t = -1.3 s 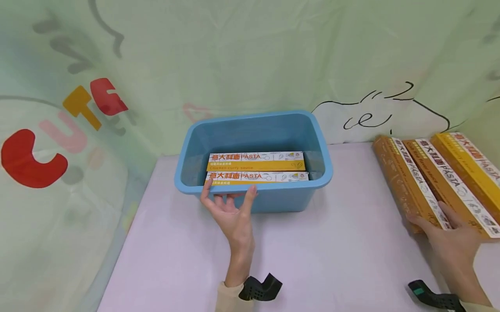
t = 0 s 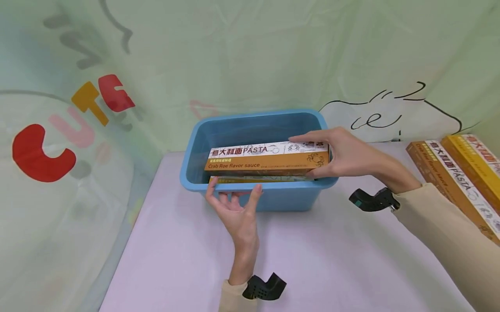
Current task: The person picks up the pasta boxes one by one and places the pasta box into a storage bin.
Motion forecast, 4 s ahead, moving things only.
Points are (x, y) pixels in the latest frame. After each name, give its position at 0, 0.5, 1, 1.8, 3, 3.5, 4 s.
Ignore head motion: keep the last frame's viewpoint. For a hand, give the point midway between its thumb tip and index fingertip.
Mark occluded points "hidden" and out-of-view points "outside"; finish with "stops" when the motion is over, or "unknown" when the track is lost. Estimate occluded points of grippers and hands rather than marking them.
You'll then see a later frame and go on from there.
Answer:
brown and white pasta box: (267, 159) (257, 166) (257, 167) (259, 172) stops
right hand: (309, 159) (295, 163) (295, 163) (373, 152) unknown

